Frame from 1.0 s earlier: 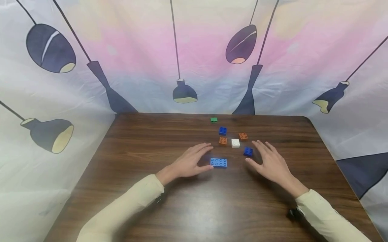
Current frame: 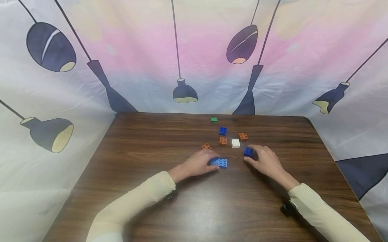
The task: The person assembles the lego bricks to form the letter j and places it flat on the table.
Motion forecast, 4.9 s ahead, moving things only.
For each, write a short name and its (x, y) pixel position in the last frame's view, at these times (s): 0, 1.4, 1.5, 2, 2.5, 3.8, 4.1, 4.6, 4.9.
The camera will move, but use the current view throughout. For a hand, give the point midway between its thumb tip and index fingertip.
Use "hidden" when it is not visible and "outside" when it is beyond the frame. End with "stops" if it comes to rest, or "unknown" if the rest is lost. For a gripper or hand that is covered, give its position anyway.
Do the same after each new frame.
dark blue square lego brick: (248, 152) (246, 150) (246, 150) (240, 150) (236, 154) (233, 158) stops
right hand: (243, 152) (242, 150) (241, 150) (235, 150) (230, 153) (227, 157) stops

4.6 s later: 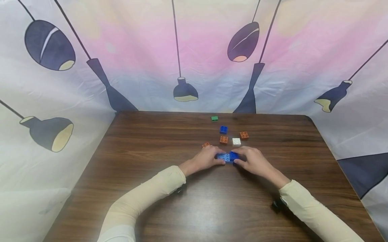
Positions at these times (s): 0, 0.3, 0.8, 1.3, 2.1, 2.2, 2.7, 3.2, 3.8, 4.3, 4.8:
left hand: (221, 159) (222, 159) (222, 159) (222, 159) (221, 155) (219, 153) (209, 147) (205, 147) (204, 148) (207, 147) (209, 149)

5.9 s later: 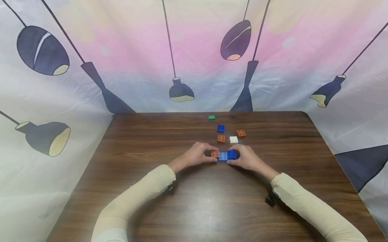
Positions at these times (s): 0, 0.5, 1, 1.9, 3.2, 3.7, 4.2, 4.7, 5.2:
left hand: (213, 155) (213, 156) (213, 156) (218, 157) (224, 157) stops
right hand: (223, 157) (223, 158) (223, 157) (224, 157) (239, 134) (236, 133) stops

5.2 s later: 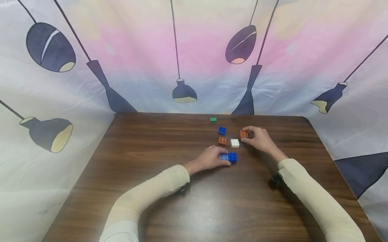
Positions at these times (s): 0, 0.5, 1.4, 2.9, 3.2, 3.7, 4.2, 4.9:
orange square lego brick: (244, 134) (241, 136) (236, 149) (234, 154) stops
right hand: (238, 134) (235, 138) (229, 151) (227, 156) (227, 156) (227, 156) (227, 156) (233, 152)

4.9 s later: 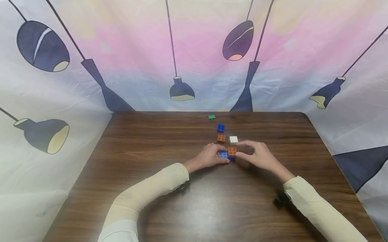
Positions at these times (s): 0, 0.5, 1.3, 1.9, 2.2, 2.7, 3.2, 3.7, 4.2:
right hand: (232, 149) (236, 142) (229, 139) (229, 141) (230, 140) (231, 138) (232, 138) (232, 140) (230, 145)

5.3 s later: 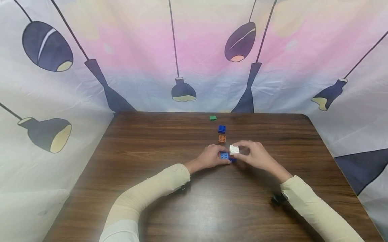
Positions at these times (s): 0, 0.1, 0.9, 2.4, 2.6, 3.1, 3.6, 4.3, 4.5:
right hand: (228, 151) (228, 151) (228, 152) (234, 137) (233, 135) (225, 137) (219, 139) stops

